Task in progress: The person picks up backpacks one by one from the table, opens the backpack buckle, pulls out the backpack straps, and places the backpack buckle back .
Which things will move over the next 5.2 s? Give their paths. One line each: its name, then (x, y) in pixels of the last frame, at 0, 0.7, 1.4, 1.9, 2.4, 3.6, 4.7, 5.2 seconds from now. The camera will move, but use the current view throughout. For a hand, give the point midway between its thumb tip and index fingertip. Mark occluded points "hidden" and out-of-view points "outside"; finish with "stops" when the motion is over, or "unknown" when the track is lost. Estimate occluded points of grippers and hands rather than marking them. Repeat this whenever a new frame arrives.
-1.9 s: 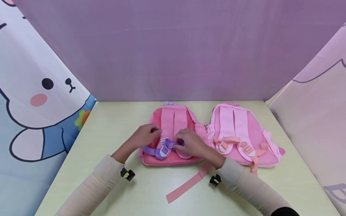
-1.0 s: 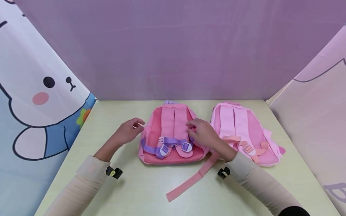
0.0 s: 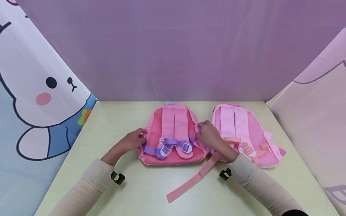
pink backpack with purple straps: (172, 136) (169, 136) (162, 136) (156, 137) (149, 136) (129, 136) (115, 137) (115, 136)
left hand: (146, 136) (142, 135) (135, 137) (129, 137) (123, 136) (106, 134) (91, 135) (102, 124)
right hand: (196, 129) (190, 131) (184, 132) (177, 133) (170, 134) (152, 137) (137, 140) (148, 143)

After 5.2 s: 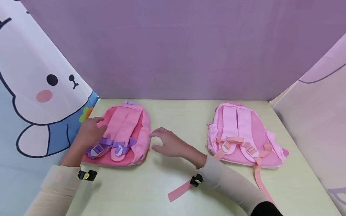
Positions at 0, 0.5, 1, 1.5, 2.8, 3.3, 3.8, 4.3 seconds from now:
left hand: (104, 122) (134, 120) (162, 124) (197, 131) (235, 138) (235, 136) (237, 136) (233, 136)
right hand: (149, 142) (175, 138) (203, 136) (234, 131) (241, 143) (240, 138) (237, 136) (237, 138)

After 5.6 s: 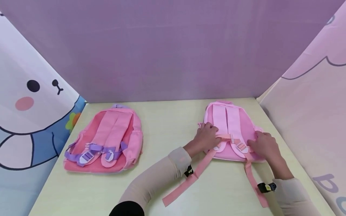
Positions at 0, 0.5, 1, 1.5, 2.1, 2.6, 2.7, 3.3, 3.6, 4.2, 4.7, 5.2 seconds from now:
light pink backpack with peach straps: (234, 132) (230, 132) (219, 133) (205, 134) (187, 135) (182, 136) stops
left hand: (219, 134) (214, 135) (203, 136) (190, 138) (172, 140) (168, 140) (169, 140) (179, 143) (178, 142) (177, 142) (173, 144) (174, 144)
right hand: (251, 137) (246, 137) (236, 136) (223, 135) (206, 138) (202, 137) (201, 137) (188, 137) (181, 143) stops

